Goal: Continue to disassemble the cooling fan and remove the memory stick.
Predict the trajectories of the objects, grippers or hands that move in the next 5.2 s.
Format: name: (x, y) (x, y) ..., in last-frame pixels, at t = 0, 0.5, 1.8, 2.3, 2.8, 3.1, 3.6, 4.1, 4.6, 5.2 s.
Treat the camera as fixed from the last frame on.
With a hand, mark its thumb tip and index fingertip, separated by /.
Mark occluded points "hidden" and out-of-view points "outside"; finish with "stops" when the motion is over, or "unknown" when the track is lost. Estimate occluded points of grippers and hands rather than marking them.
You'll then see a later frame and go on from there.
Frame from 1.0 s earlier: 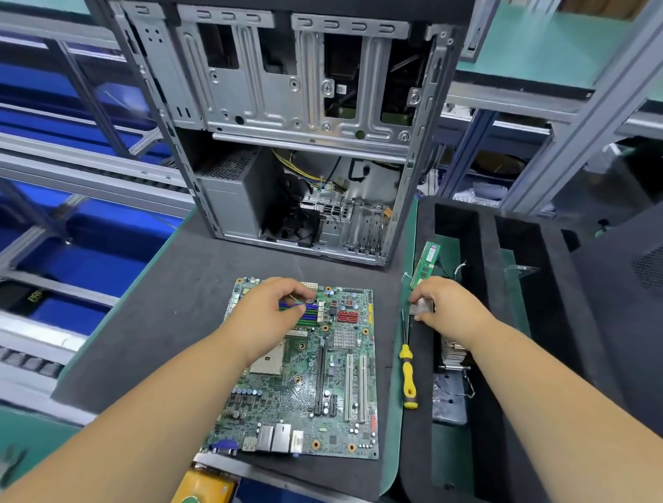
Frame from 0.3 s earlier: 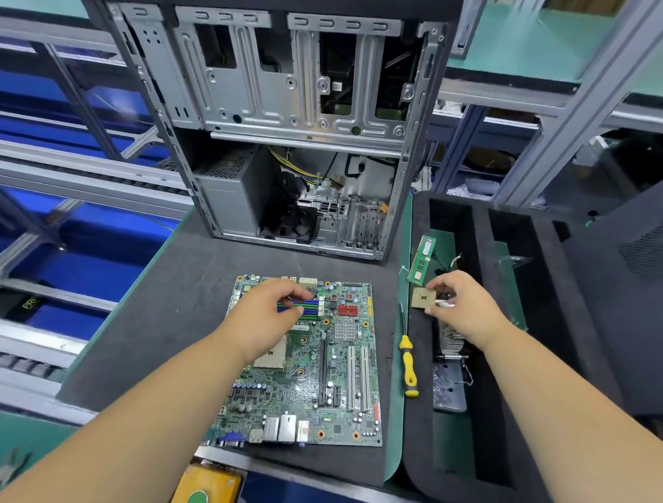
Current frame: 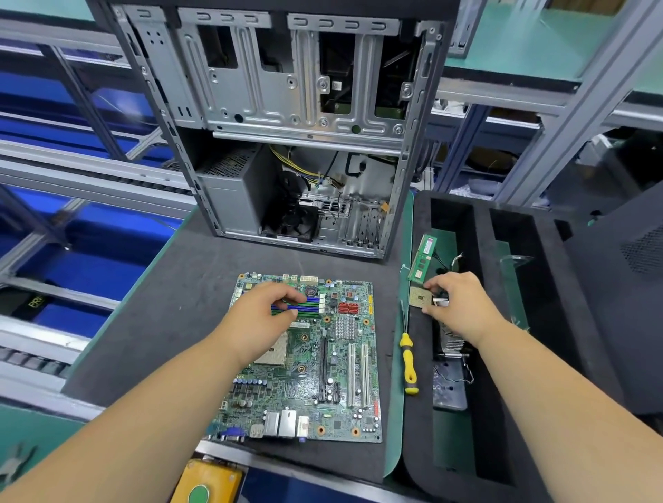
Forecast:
green motherboard: (300, 358) (300, 358) (298, 355) (299, 350) (301, 328) (364, 307) (620, 299) (620, 326) (569, 329) (577, 339)
left hand: (293, 311)/(306, 301) (271, 333)/(269, 312) (251, 309)/(235, 283) (231, 306)/(238, 307) (225, 280)/(233, 288) (278, 275)/(290, 276) (446, 267)/(447, 274) (439, 280)/(442, 278) (413, 299)/(415, 297) (414, 340)/(396, 319)
right hand: (423, 310)/(426, 287) (332, 311)/(331, 309) (338, 321)/(367, 307) (343, 313)/(378, 307) (368, 311)/(397, 302) (440, 282)/(449, 285) outside outside (617, 305)/(639, 316) (596, 308)/(634, 298)

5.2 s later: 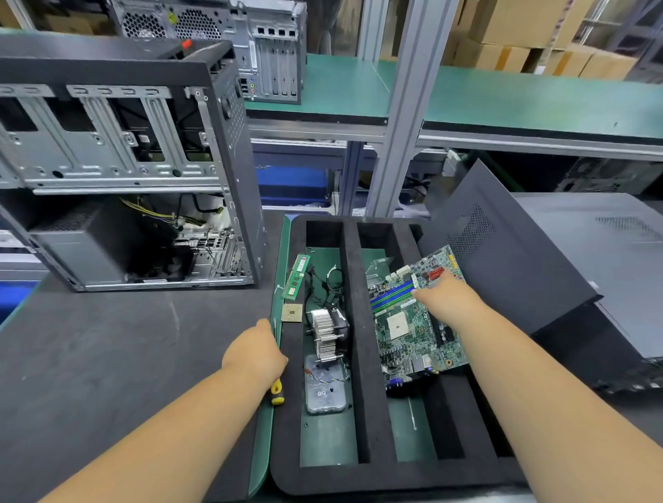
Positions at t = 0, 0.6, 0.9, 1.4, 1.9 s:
yellow-handled screwdriver: (277, 373) (151, 383) outside outside outside
left hand: (283, 353)/(264, 337) (168, 370)/(164, 365) outside outside outside
right hand: (417, 290)/(447, 276) (218, 323)/(215, 321) (22, 421)/(10, 426) outside outside

